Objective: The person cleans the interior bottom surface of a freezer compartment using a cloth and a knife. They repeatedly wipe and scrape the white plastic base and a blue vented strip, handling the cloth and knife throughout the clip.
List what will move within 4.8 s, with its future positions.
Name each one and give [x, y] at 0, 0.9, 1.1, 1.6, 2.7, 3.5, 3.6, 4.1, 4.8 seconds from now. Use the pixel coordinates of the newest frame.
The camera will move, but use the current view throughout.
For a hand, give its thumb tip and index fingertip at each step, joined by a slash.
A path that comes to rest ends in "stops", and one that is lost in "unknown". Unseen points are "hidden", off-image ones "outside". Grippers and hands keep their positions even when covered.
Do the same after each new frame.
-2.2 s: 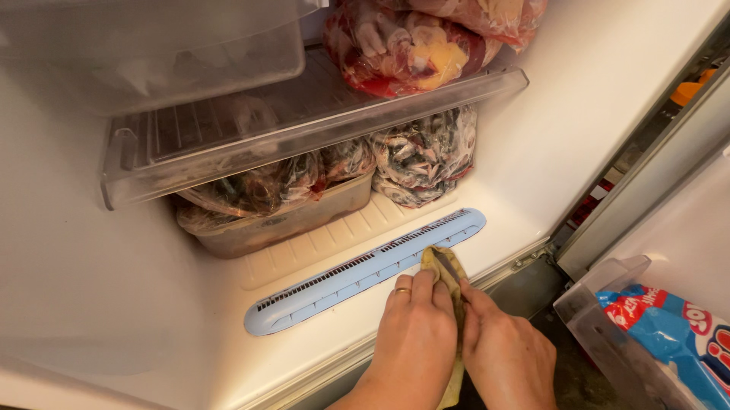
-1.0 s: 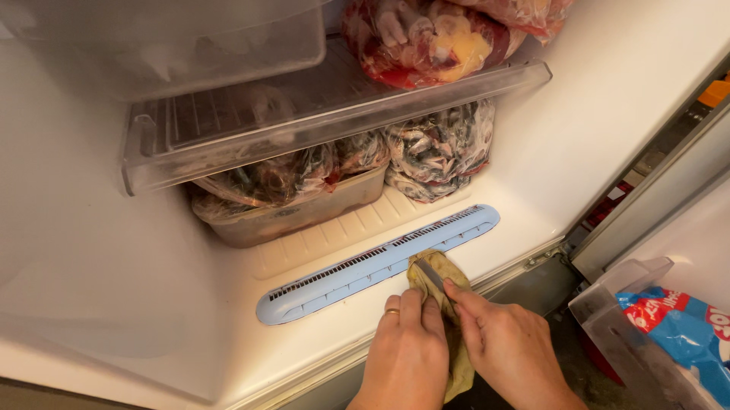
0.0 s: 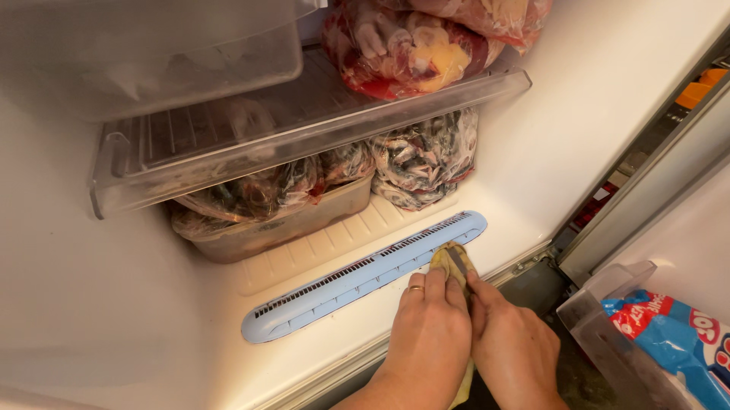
yellow-green cleaning cloth: [459, 285] [460, 291] [457, 290] [453, 314] [470, 291] [463, 318] [462, 319] [459, 319] [396, 326]
metal knife-like utensil: [463, 273] [462, 284] [453, 282] [446, 287] [469, 271] [466, 291] [461, 290] [465, 283] [381, 323]
left hand: [452, 320]/[445, 288] [454, 338]/[448, 302] [448, 335]/[447, 299] [437, 345]/[435, 305] [456, 324]/[456, 301] [440, 352]/[436, 317] [439, 353]/[436, 317] [428, 344]/[424, 313] [354, 396]/[359, 355]
right hand: [476, 302]/[473, 283] [469, 321]/[472, 293] [463, 320]/[464, 291] [468, 319]/[455, 286] [482, 306]/[479, 280] [482, 324]/[474, 295] [477, 322]/[469, 293] [482, 310]/[477, 289] [404, 357]/[395, 323]

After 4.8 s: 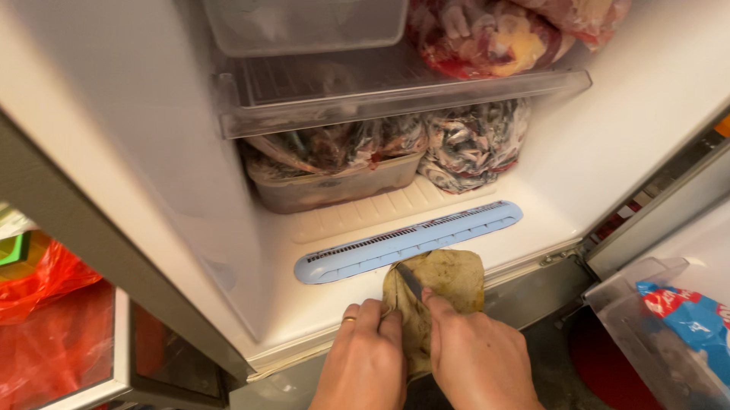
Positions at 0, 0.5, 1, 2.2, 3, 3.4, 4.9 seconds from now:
yellow-green cleaning cloth: [431, 294] [373, 327] [436, 300] [434, 277] [351, 331] [397, 325] [488, 224]
metal knife-like utensil: [417, 289] [372, 300] [454, 276] [434, 274] [467, 288] [345, 356] [240, 373]
left hand: [386, 350]/[394, 315] [329, 376]/[338, 324] [416, 327]/[414, 299] [430, 324]/[429, 295] [300, 352]/[307, 323] [385, 375]/[386, 353] [268, 375]/[286, 346]
right hand: [438, 320]/[429, 292] [400, 326]/[384, 297] [472, 299]/[466, 279] [452, 312]/[444, 278] [475, 321]/[468, 314] [367, 387]/[372, 377] [484, 225]/[493, 205]

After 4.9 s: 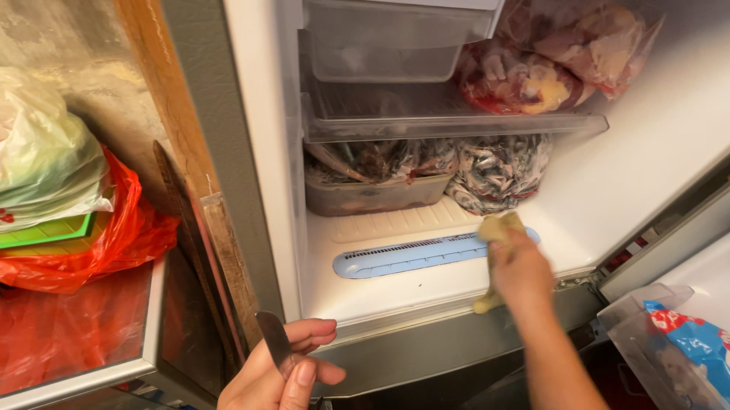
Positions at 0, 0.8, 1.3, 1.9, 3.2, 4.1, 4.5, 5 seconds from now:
yellow-green cleaning cloth: [497, 241] [347, 277] [463, 308] outside [519, 239] [370, 286] [384, 331] [405, 297]
metal knife-like utensil: [281, 351] [226, 377] [185, 367] outside [367, 315] [352, 314] [341, 289] [416, 260]
left hand: [305, 354]/[319, 333] [262, 375]/[280, 344] [217, 370]/[253, 355] outside/[159, 400] [382, 342]/[388, 364] [372, 330]/[378, 320] [359, 298]/[380, 299] [411, 274]/[413, 254]
right hand: [494, 242]/[503, 225] [325, 224]/[326, 210] [496, 302]/[492, 277] outside/[256, 393] [521, 212]/[528, 213] [371, 308]/[370, 280] [395, 335]/[407, 301] [423, 302]/[419, 289]

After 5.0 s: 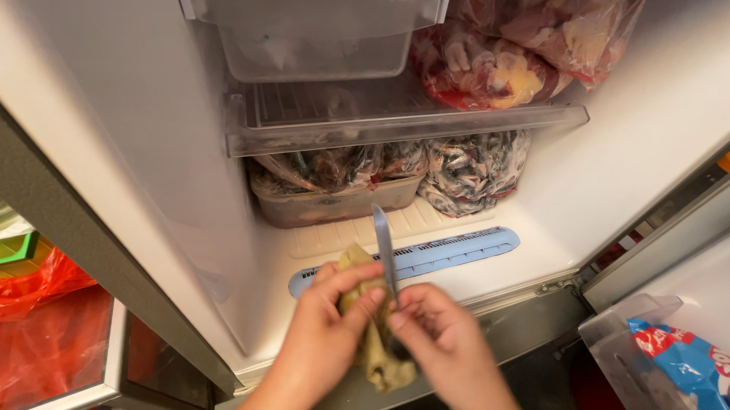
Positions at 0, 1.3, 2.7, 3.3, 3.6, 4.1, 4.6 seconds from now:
yellow-green cleaning cloth: [374, 319] [366, 292] [375, 316] [361, 273] [361, 280] [375, 274] [402, 270]
metal knife-like utensil: [390, 273] [419, 277] [416, 272] [378, 255] [357, 256] [418, 239] [431, 240]
left hand: [381, 293]/[384, 270] [343, 278]/[341, 266] [386, 285]/[372, 262] [416, 349]/[379, 286] [412, 343]/[370, 282] [433, 339]/[393, 284] [432, 352]/[400, 297]
right hand: [397, 320]/[393, 306] [416, 294]/[402, 275] [463, 313]/[427, 270] [421, 250]/[387, 249] [400, 251]/[364, 250] [469, 227]/[424, 229] [473, 231]/[432, 235]

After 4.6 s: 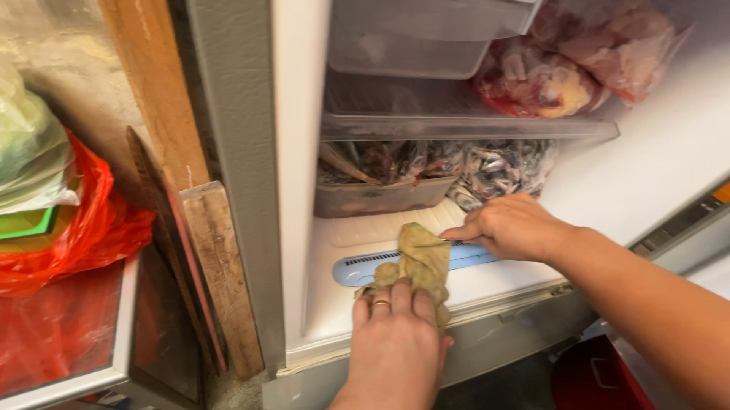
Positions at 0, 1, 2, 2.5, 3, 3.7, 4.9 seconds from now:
yellow-green cleaning cloth: [419, 269] [376, 292] [396, 269] [399, 274] [436, 254] [421, 275] [470, 250]
metal knife-like utensil: [439, 243] [373, 264] [441, 230] [420, 246] [484, 238] [465, 246] [514, 229]
left hand: [447, 347]/[416, 294] [419, 360]/[392, 326] [415, 325]/[390, 281] [409, 313]/[388, 275] [441, 320]/[427, 288] [394, 323]/[399, 304] [440, 297]/[447, 272]
right hand: [480, 235]/[441, 238] [414, 257]/[377, 257] [499, 221]/[451, 220] [481, 230]/[426, 236] [553, 232]/[493, 237] [525, 246]/[471, 245] [563, 224]/[517, 226]

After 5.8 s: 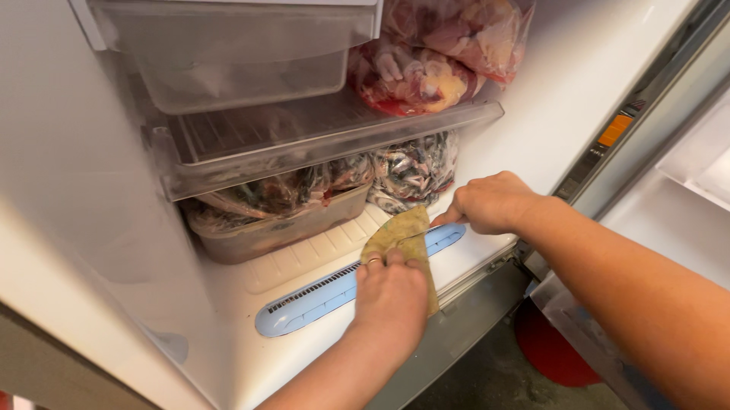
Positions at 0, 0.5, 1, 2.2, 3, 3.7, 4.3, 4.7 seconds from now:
yellow-green cleaning cloth: [404, 241] [416, 236] [403, 252] [341, 323] outside [388, 305] [426, 255] [343, 295]
metal knife-like utensil: [424, 231] [435, 224] [415, 233] [394, 256] [439, 337] [369, 361] outside outside
left hand: [405, 302]/[402, 274] [422, 290]/[419, 265] [413, 317]/[407, 293] [304, 307]/[330, 278] outside/[270, 408] [400, 375]/[413, 365] [297, 401]/[304, 350] outside/[256, 389]
right hand: [482, 214]/[441, 230] [491, 209]/[448, 223] [471, 213]/[423, 231] [379, 319]/[374, 286] [432, 378]/[448, 369] [416, 387]/[401, 379] [430, 227]/[435, 207] [328, 252]/[323, 253]

